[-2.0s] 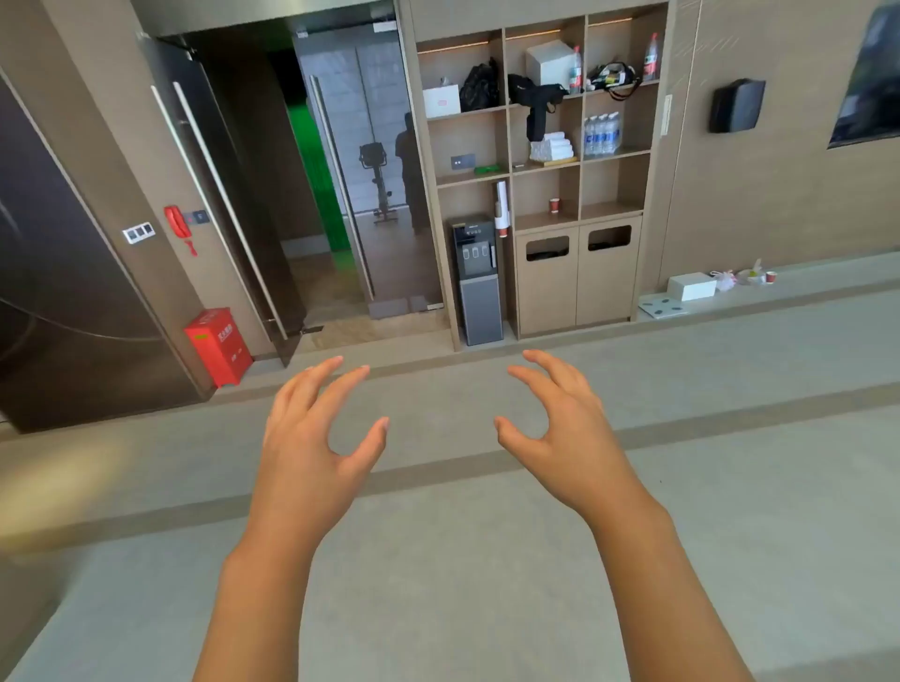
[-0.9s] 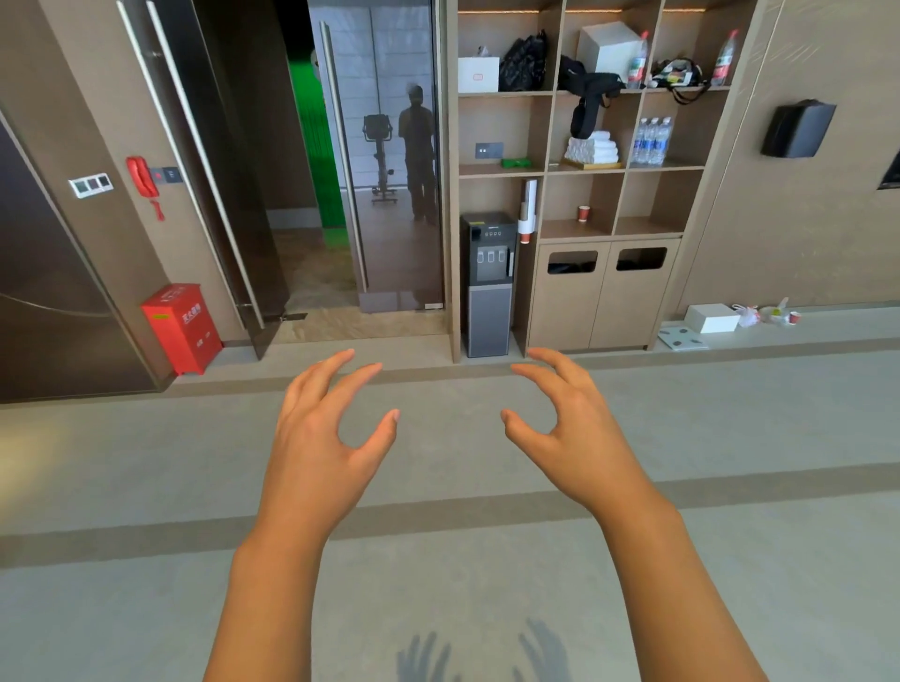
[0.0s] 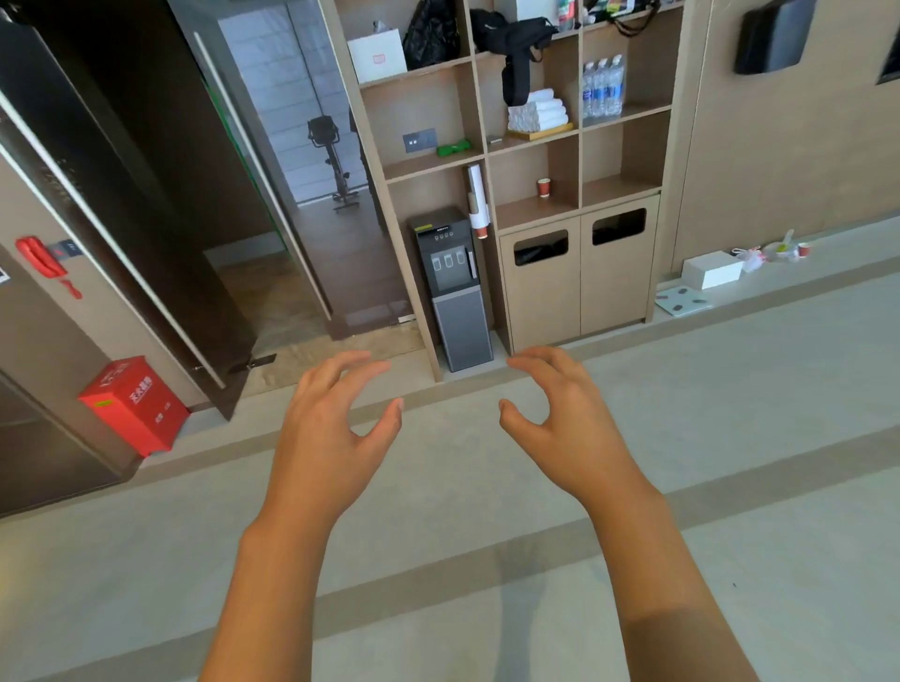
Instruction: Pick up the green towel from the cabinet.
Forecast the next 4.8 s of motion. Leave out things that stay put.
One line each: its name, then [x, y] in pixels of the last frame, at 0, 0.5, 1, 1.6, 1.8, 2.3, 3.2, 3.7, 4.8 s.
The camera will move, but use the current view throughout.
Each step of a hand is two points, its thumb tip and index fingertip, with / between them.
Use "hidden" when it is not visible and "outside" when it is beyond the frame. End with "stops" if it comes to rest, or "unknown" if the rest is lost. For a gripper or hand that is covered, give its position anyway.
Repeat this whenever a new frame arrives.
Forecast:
left hand: [395, 400]/[391, 364] [375, 307]/[372, 287] [324, 279]/[321, 263] [329, 247]/[321, 234] [352, 224]/[345, 213] [408, 193]/[407, 183] [422, 172]/[420, 165] [415, 169]/[414, 163] [433, 148]/[432, 143]
right hand: [504, 400]/[508, 360] [446, 308]/[449, 284] [376, 270]/[378, 251] [369, 237]/[365, 221] [386, 216]/[383, 202] [441, 195]/[441, 181] [450, 170]/[450, 161] [442, 165]/[441, 156] [452, 148]/[450, 141]

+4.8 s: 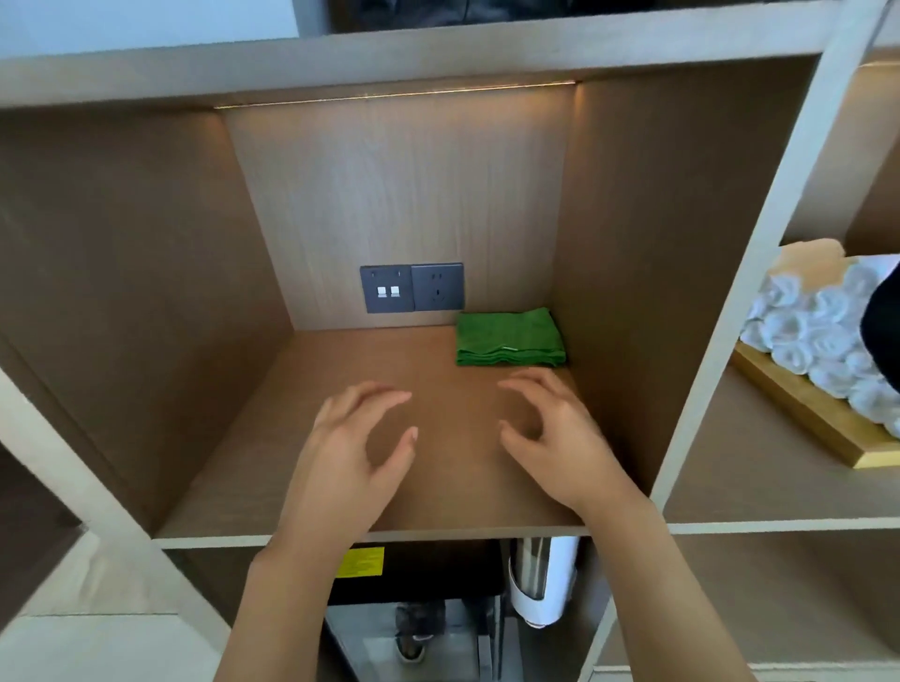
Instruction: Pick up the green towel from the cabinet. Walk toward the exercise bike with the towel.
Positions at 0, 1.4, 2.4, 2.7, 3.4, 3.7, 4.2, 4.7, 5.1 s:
green towel: [509, 337] [495, 361] [478, 435] [464, 479] [386, 530] [369, 534] [263, 549] outside outside
left hand: [409, 431]/[411, 397] [459, 366]/[465, 345] [458, 439]/[463, 412] [443, 489]/[447, 449] [337, 585]/[349, 534] [317, 573]/[334, 527] [167, 603]/[138, 547] outside unknown
right hand: [501, 421]/[498, 379] [482, 396]/[485, 368] [486, 431]/[482, 396] [476, 476]/[468, 432] [406, 563]/[396, 522] [385, 561]/[377, 522] [274, 554]/[248, 519] outside outside

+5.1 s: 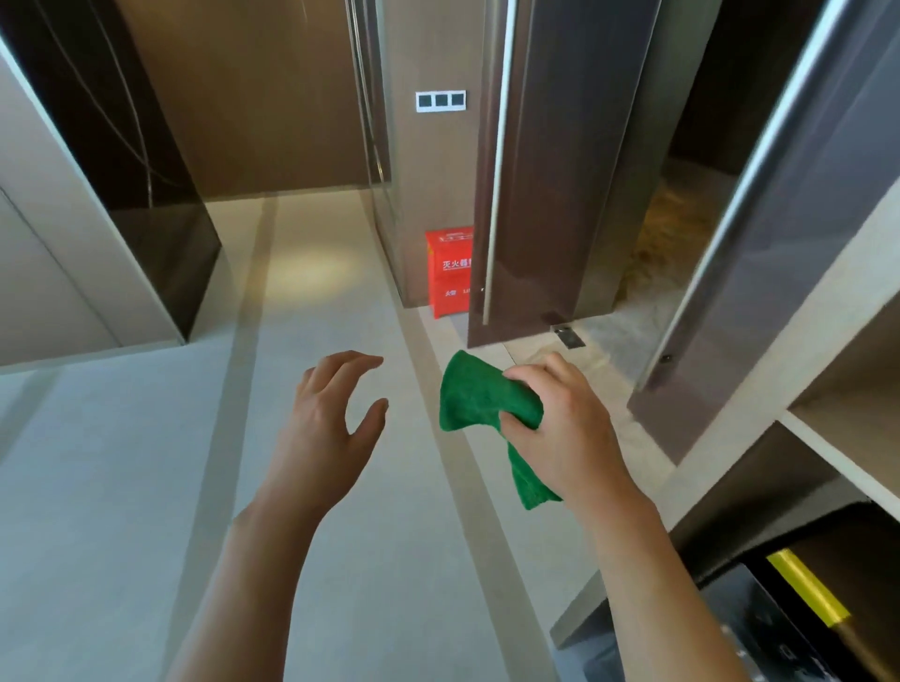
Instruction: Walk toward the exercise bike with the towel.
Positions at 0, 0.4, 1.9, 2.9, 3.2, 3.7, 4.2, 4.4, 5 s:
green towel: [492, 405] [279, 374] outside outside outside outside outside outside outside
left hand: [381, 406]/[380, 365] [144, 399]/[142, 362] outside outside outside outside outside outside outside
right hand: [507, 415]/[508, 382] [296, 380]/[292, 348] outside outside outside outside outside outside outside

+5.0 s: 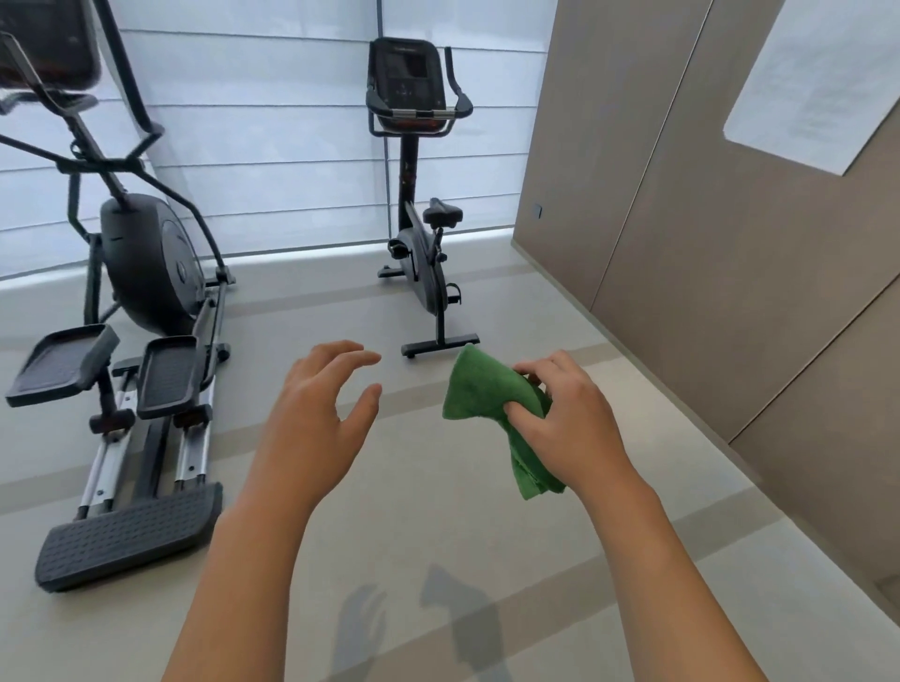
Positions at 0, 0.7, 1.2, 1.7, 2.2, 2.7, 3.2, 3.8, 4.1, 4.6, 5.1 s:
green towel: [498, 398] [472, 302] [534, 240] [537, 227] [491, 190] [455, 177] [462, 158] [478, 155] [478, 156] [455, 155] [442, 176]
left hand: [375, 389]/[379, 363] [374, 298]/[379, 280] [464, 233]/[468, 218] [478, 216]/[481, 204] [438, 180]/[443, 171] [406, 174]/[409, 167] [421, 155]/[423, 148] [445, 151]/[448, 146] [447, 157]/[450, 152] [428, 158]/[430, 154] [425, 183]/[425, 181]
right hand: [512, 402]/[509, 377] [483, 305]/[482, 285] [542, 243]/[543, 229] [544, 231]/[544, 218] [497, 192]/[498, 182] [461, 180]/[460, 170] [466, 160]/[465, 151] [481, 156]/[481, 149] [481, 156]/[481, 151] [458, 154]/[459, 150] [445, 175]/[448, 169]

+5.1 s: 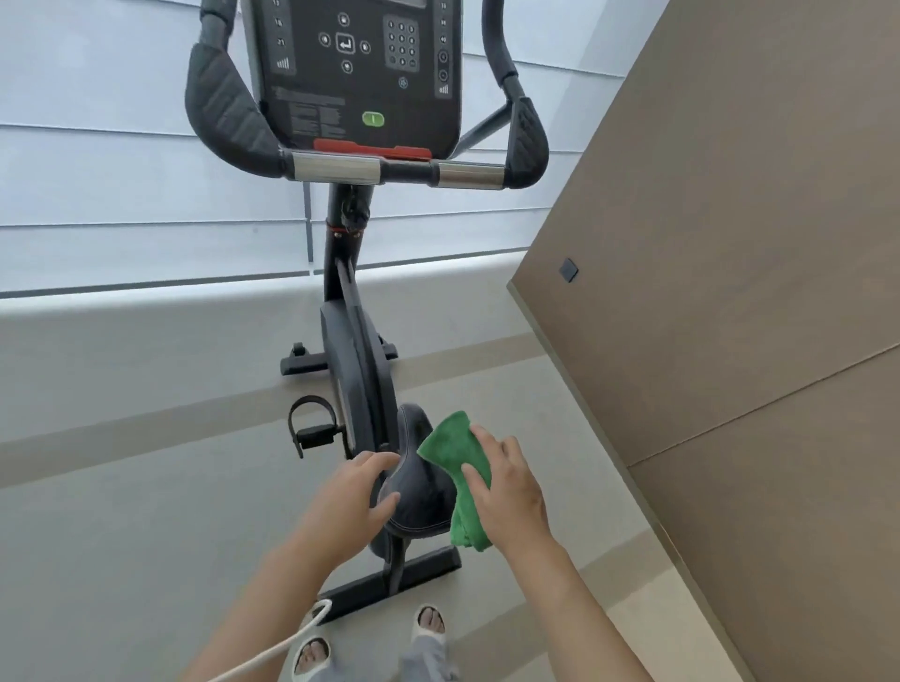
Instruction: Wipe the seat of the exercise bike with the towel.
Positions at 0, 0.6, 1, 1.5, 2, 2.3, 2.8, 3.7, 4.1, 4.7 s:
green towel: [457, 460] [422, 466] [410, 432] [408, 428] [422, 444] [395, 414] [433, 491] [401, 507] [367, 499] [447, 471]
left hand: [398, 490]/[399, 455] [393, 506]/[393, 481] [399, 515]/[393, 487] [410, 528]/[394, 487] [418, 521]/[393, 481] [420, 526]/[396, 488] [400, 533]/[364, 486] [339, 536]/[327, 500] [324, 536]/[320, 503] [399, 509]/[387, 474]
right hand: [470, 462]/[476, 422] [421, 482]/[427, 457] [410, 449]/[416, 419] [411, 441]/[407, 418] [420, 459]/[422, 433] [397, 418]/[396, 400] [435, 518]/[429, 488] [408, 532]/[388, 505] [357, 513]/[369, 502] [441, 491]/[452, 459]

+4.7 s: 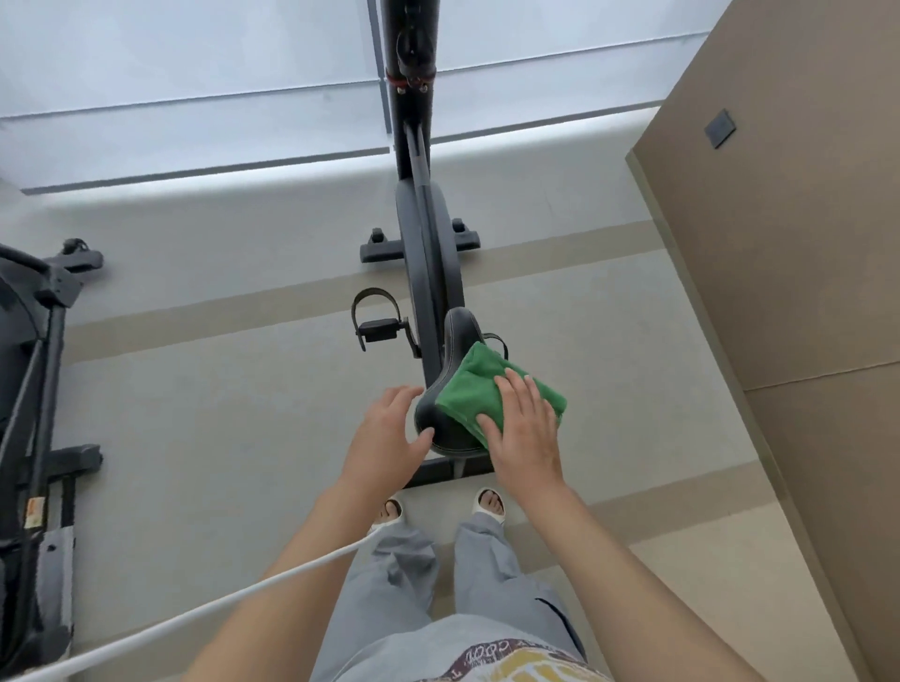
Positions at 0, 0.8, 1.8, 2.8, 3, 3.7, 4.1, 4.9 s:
green towel: [492, 394] [514, 391] [469, 345] [521, 398] [520, 413] [523, 422] [494, 427] [447, 381]
left hand: [429, 430]/[421, 390] [450, 436]/[433, 405] [447, 433]/[432, 390] [451, 438]/[441, 390] [449, 432]/[473, 381] [446, 430]/[472, 387] [404, 408]/[417, 382] [348, 377]/[368, 361]
right hand: [482, 415]/[500, 380] [493, 416]/[520, 378] [437, 372]/[447, 320] [484, 417]/[492, 375] [477, 431]/[512, 391] [493, 428]/[523, 401] [472, 461]/[469, 425] [403, 423]/[410, 414]

